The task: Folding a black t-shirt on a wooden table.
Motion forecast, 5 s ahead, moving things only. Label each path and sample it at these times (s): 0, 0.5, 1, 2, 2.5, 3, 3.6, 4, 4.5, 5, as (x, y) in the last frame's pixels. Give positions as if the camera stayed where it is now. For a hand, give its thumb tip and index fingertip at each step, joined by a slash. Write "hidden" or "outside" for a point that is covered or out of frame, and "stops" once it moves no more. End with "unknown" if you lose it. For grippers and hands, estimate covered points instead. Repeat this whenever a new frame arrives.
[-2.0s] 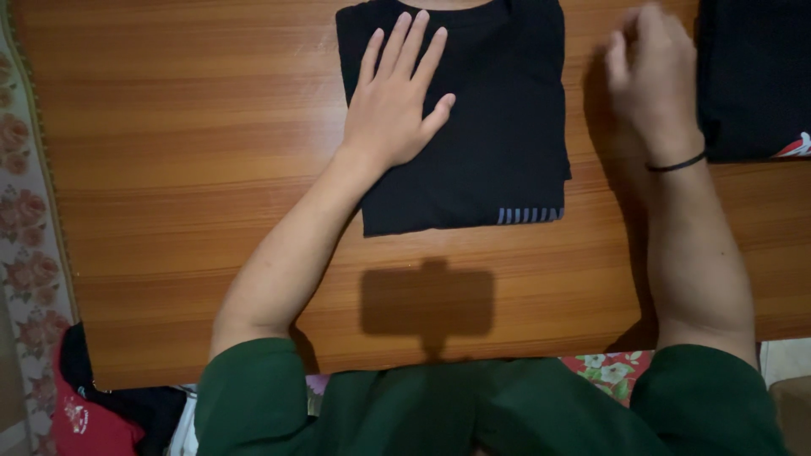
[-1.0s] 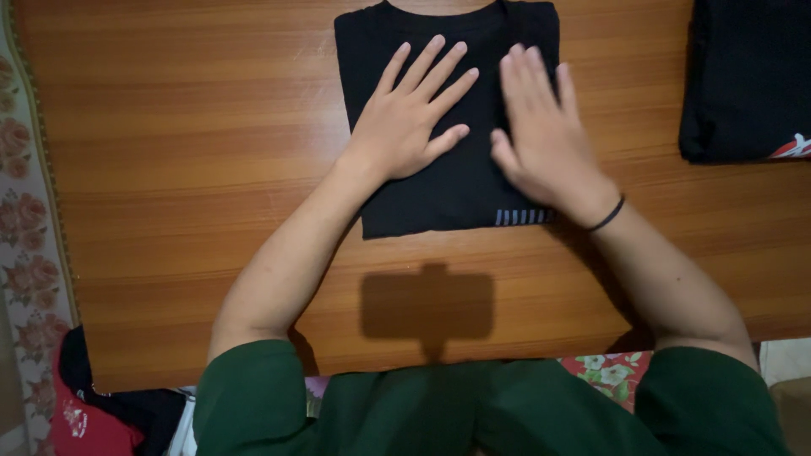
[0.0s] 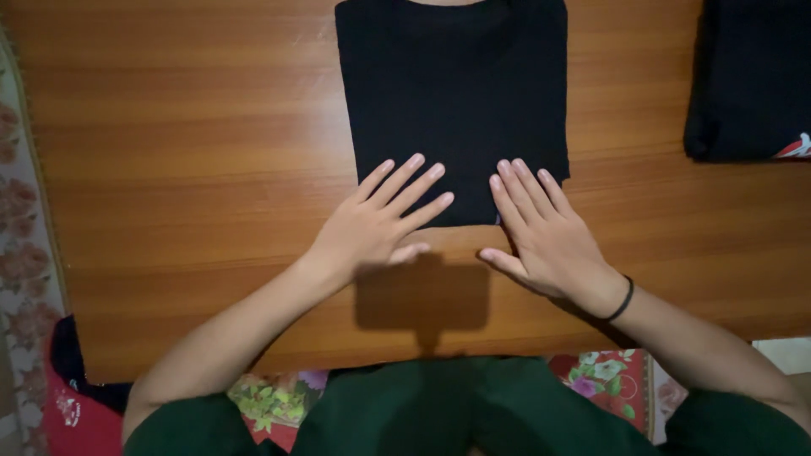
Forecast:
left hand: (430, 246)/(452, 195) (416, 265)/(425, 222) (463, 142)/(468, 69) (439, 25)/(437, 2) (434, 19)/(439, 2) (439, 27)/(438, 15) (437, 22)/(442, 7) (440, 6)/outside (445, 10)/outside (433, 4)/outside
right hand: (477, 254)/(492, 176) (503, 264)/(505, 199) (469, 152)/(473, 84) (467, 25)/(470, 2) (480, 10)/outside (462, 14)/outside (468, 2)/outside outside outside (458, 13)/outside

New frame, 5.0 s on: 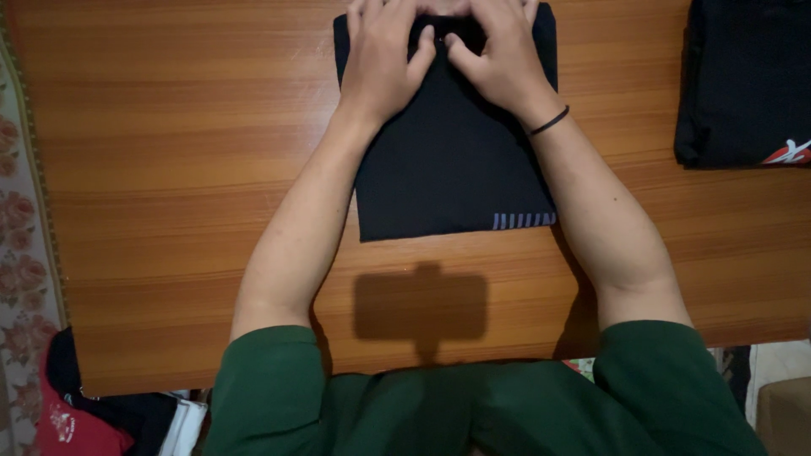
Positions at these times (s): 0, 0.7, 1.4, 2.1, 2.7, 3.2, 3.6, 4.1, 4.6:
left hand: (430, 31)/(436, 10) (434, 37)/(438, 19) (430, 43)/(426, 32) (437, 44)/(426, 31) (434, 30)/(428, 29) (434, 41)/(431, 4) (431, 37)/(432, 24) (440, 51)/(438, 33) (454, 125)/(453, 67)
right hand: (454, 38)/(449, 16) (458, 30)/(450, 17) (466, 29)/(453, 12) (458, 38)/(458, 4) (456, 36)/(452, 11) (461, 30)/(456, 6) (455, 35)/(452, 24) (449, 62)/(447, 35) (468, 166)/(488, 97)

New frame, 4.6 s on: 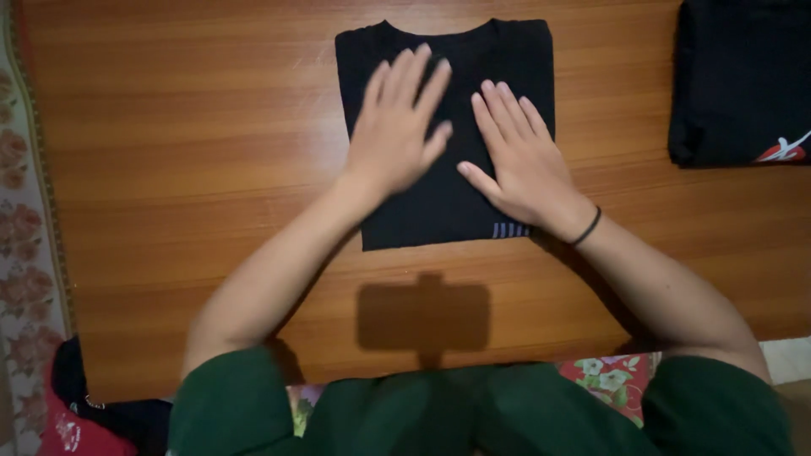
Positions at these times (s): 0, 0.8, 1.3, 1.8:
black t-shirt with purple stripes: (451, 136) (450, 141) (467, 135) (603, 124)
left hand: (446, 124)/(442, 66) (399, 226)/(412, 211) (386, 214)/(397, 194) (485, 63)/(515, 64)
right hand: (462, 165)/(478, 95) (509, 219)/(483, 187) (566, 188)/(542, 164) unknown

